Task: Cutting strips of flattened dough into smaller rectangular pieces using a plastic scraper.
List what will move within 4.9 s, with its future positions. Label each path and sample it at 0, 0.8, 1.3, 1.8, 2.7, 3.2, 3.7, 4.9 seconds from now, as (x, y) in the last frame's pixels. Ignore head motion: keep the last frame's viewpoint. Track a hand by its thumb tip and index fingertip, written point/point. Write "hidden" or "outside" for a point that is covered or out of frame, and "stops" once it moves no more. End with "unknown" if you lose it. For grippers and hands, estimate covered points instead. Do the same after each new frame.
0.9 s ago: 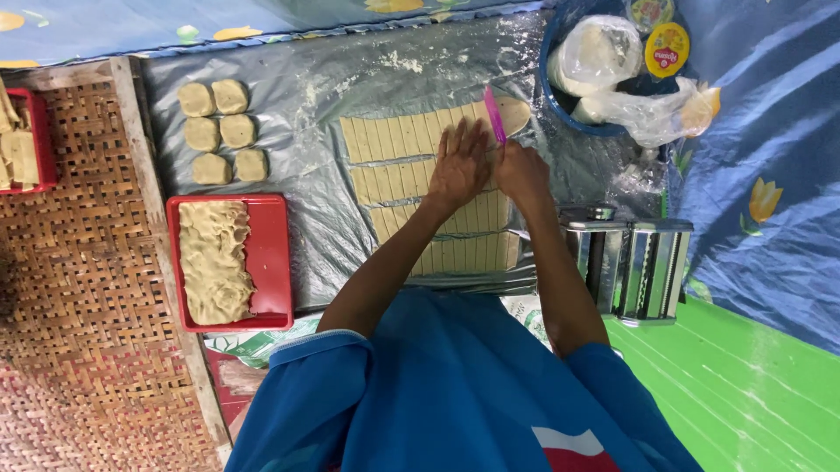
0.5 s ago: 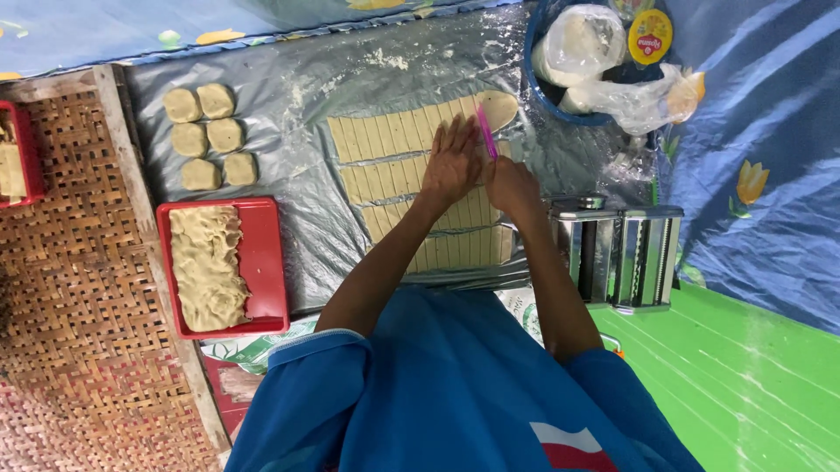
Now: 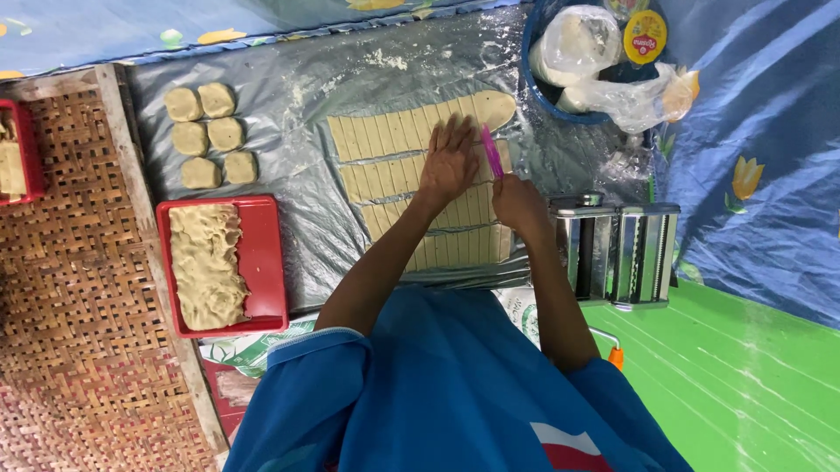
pink plastic scraper: (492, 153) (489, 114) (489, 112) (494, 127) (498, 135) (502, 107) stops
right hand: (498, 179)/(501, 195) (489, 145)/(495, 158) (489, 140)/(495, 151) (497, 157)/(504, 170) (497, 167)/(503, 178) (499, 137)/(506, 148) (500, 136)/(507, 149) (502, 145)/(504, 149)

